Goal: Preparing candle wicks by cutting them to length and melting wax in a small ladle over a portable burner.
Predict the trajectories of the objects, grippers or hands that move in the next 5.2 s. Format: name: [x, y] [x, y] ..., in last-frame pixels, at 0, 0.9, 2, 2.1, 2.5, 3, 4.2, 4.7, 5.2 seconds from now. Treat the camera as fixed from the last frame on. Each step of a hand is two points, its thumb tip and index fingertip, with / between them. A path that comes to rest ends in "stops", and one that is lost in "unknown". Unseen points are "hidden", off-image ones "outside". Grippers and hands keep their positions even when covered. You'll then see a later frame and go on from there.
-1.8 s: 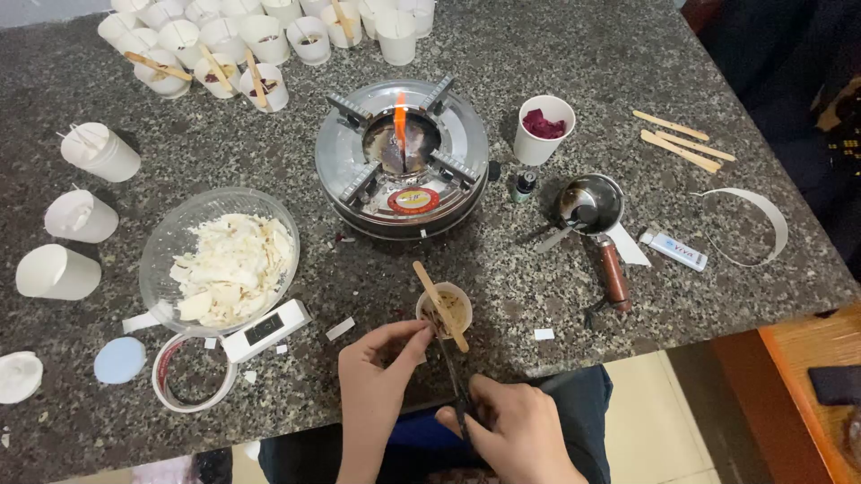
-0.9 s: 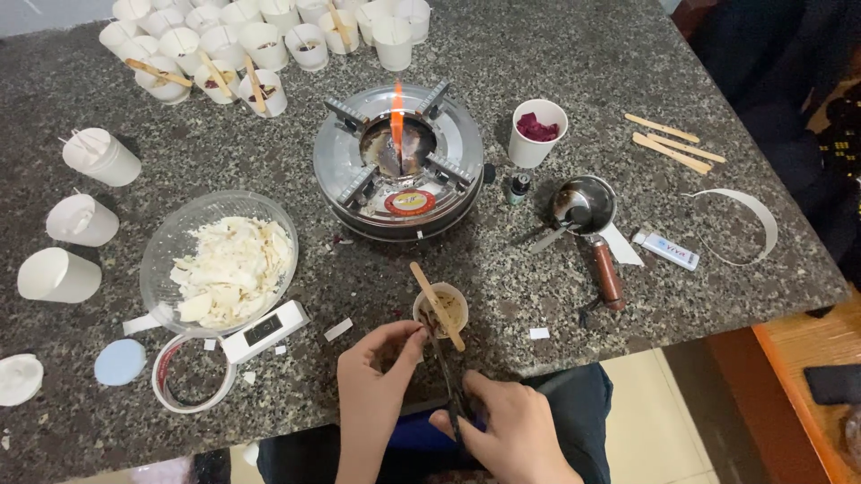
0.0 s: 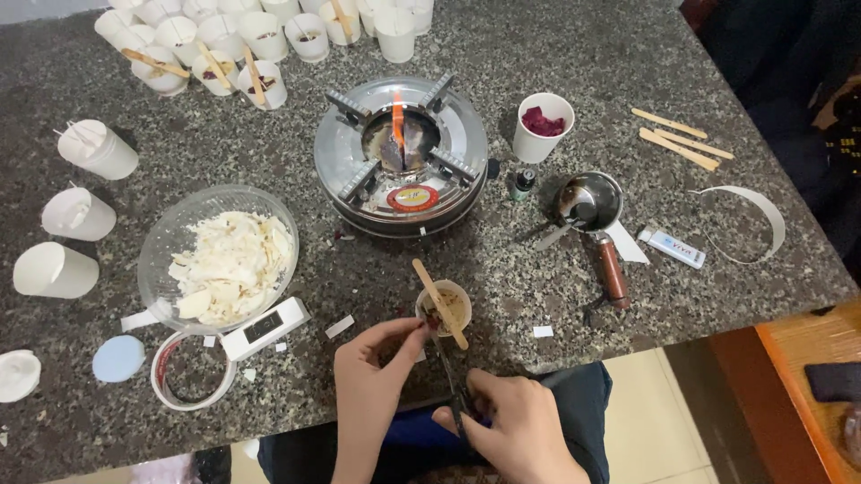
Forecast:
black-handled scissors: [453, 383] [453, 384] [453, 380] [454, 381] [456, 377] [489, 366] [503, 345] [501, 353] [519, 349]
left hand: [424, 331]/[428, 322] [423, 332]/[430, 329] [423, 331]/[428, 327] [426, 332]/[433, 331] [426, 332]/[433, 331] [434, 323]/[431, 322] [429, 322]/[430, 311] [457, 326]/[452, 321] [453, 323]/[451, 323]
right hand: [436, 408]/[488, 415] [433, 406]/[487, 417] [437, 411]/[488, 418] [435, 410]/[489, 418] [441, 399]/[494, 416] [513, 359]/[480, 418] [533, 324]/[537, 386] [534, 338]/[497, 386] [552, 327]/[564, 397]

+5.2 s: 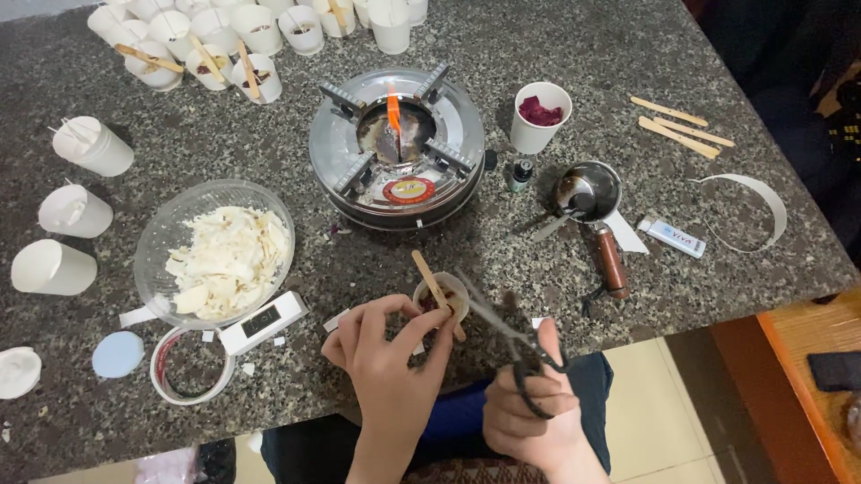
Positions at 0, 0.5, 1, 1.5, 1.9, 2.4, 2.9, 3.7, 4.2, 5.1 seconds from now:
black-handled scissors: [515, 342] [543, 333] [547, 333] [670, 322] [712, 287] [660, 247] stops
paper candle cup with wooden stick: [443, 298] [443, 298] [443, 298] [443, 298] [438, 307] [424, 302] [394, 300] [256, 54] [296, 53] [285, 59]
left hand: [450, 316]/[448, 316] [451, 310]/[443, 311] [451, 308]/[451, 308] [410, 328]/[392, 289] [459, 340]/[412, 283] [447, 330]/[411, 283] [421, 334]/[380, 281] [277, 68]/[237, 25] [311, 67]/[291, 30] [293, 77]/[262, 24]
right hand: [550, 319]/[562, 389] [584, 316]/[583, 385] [585, 315]/[587, 387] [712, 349]/[646, 332] [688, 292]/[715, 302] [669, 272]/[690, 267] [676, 261]/[690, 255] [521, 358]/[511, 341] [504, 370]/[513, 339] [502, 340]/[514, 327]

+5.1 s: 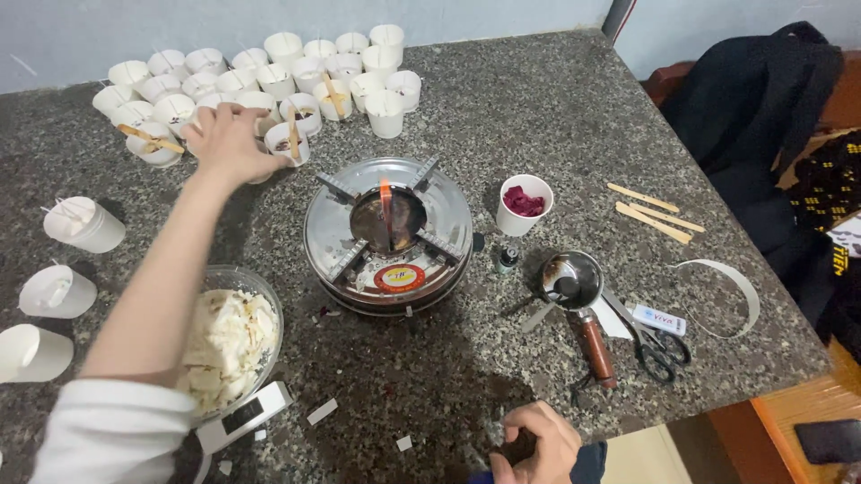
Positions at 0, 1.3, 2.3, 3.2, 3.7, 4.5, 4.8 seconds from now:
black-handled scissors: [644, 336] [644, 336] [644, 336] [696, 359] outside [490, 479] [497, 476]
empty white paper cup: [32, 354] [1, 361] [429, 399] [409, 420] [436, 448] [416, 453] [432, 454]
left hand: [293, 161]/[267, 113] [23, 366]/[3, 376] [449, 441]/[392, 347] [452, 425]/[396, 382] [449, 450]/[410, 431] [431, 451]/[382, 423] [448, 466]/[413, 411]
right hand: [493, 435]/[505, 418] [502, 414]/[519, 389] [629, 392]/[624, 378] [689, 396]/[727, 379] outside outside outside

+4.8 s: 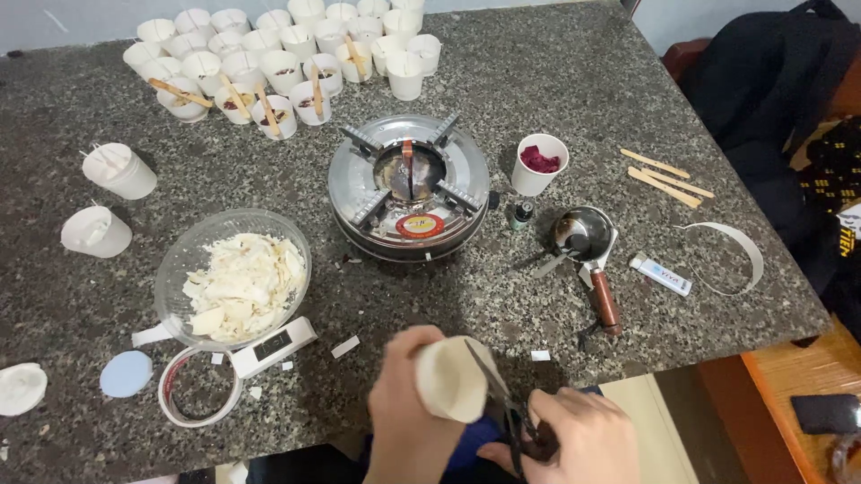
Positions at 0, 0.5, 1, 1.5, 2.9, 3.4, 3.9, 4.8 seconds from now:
black-handled scissors: [509, 407] [532, 413] [536, 429] [538, 454] [560, 400] [553, 415] [548, 426] [624, 337]
empty white paper cup: [451, 379] [461, 401] [463, 438] [459, 463] [489, 396] [483, 411] [488, 444] [459, 316]
curved paper rim strip: hidden hidden hidden hidden [557, 418] [552, 417] [556, 436] [534, 342]
left hand: [465, 392]/[434, 339] [476, 438]/[469, 365] [492, 483]/[497, 443] [385, 462]/[479, 445] [484, 444]/[476, 365] [468, 435]/[498, 372] [461, 454]/[523, 407] [470, 347]/[443, 315]
right hand: [479, 454]/[541, 428] [507, 462]/[566, 425] [515, 469]/[577, 433] [561, 439]/[576, 436] [540, 456]/[601, 428] [542, 475]/[605, 434] [542, 476]/[608, 439] [595, 336]/[631, 356]

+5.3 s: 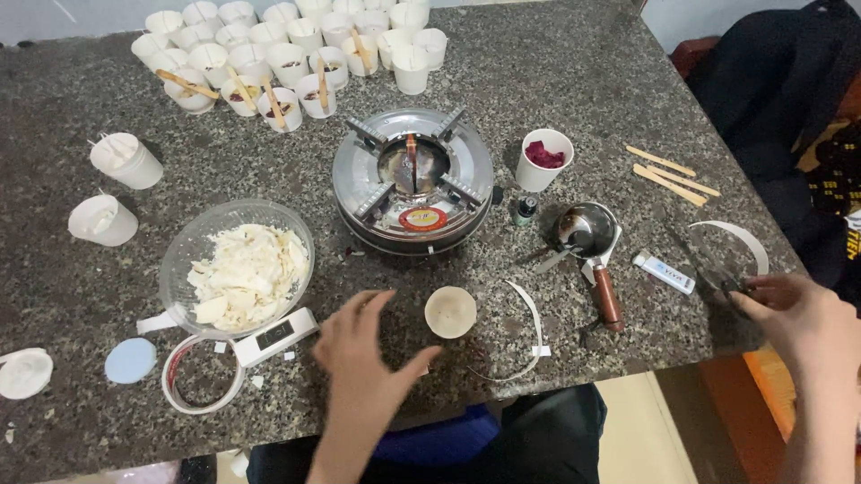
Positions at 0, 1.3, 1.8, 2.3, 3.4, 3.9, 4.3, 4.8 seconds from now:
black-handled scissors: [721, 280] [710, 264] stops
curved paper rim strip: [537, 336] [701, 298] [721, 264] [770, 278] stops
white paper cup of wicks: [124, 159] [124, 159] [124, 159] [124, 159] [113, 153] [70, 139] [292, 315] [429, 419]
plain white paper cup: hidden hidden hidden hidden [136, 163] [130, 160] [154, 179] [154, 179]
left hand: [435, 349]/[392, 295] [114, 281]/[116, 273] [112, 188]/[95, 182] [70, 196]/[60, 161] [91, 139]/[91, 146] [41, 139]/[43, 150] [262, 329]/[269, 317] [398, 475]/[415, 435]
right hand: [733, 293]/[752, 288] [707, 272]/[714, 287] [720, 277]/[726, 254] [688, 294]/[687, 285] [725, 366]/[723, 352] [701, 359]/[698, 347] [411, 418]/[426, 357] [398, 450]/[418, 367]

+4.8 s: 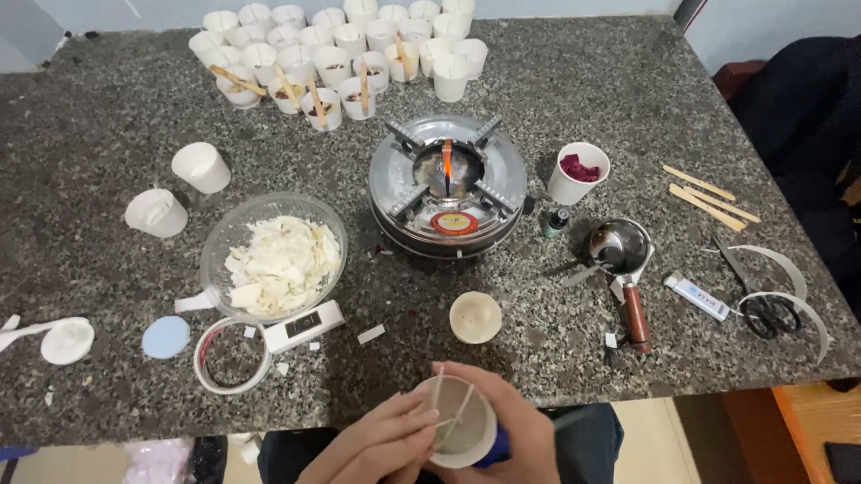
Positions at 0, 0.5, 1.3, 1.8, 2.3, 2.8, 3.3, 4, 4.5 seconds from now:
white paper cup of wicks: [455, 421] [453, 424] [290, 403] [232, 391] stops
white candle wick: [436, 399] [440, 396] hidden hidden [487, 386] [479, 311] hidden hidden [476, 322]
left hand: [420, 473]/[440, 436] [418, 412]/[434, 410] [168, 429]/[162, 446] [277, 428]/[277, 432] [492, 387]/[494, 387] [487, 318]/[485, 287] [490, 348]/[447, 270] [486, 345]/[442, 274] [484, 346]/[439, 275]
right hand: [420, 449]/[445, 369] [430, 439]/[448, 373] [282, 442]/[296, 375] [286, 451]/[306, 369] [472, 414]/[470, 409] [495, 324]/[485, 317] [483, 316]/[481, 328] [501, 322]/[497, 339] [493, 320]/[489, 315]

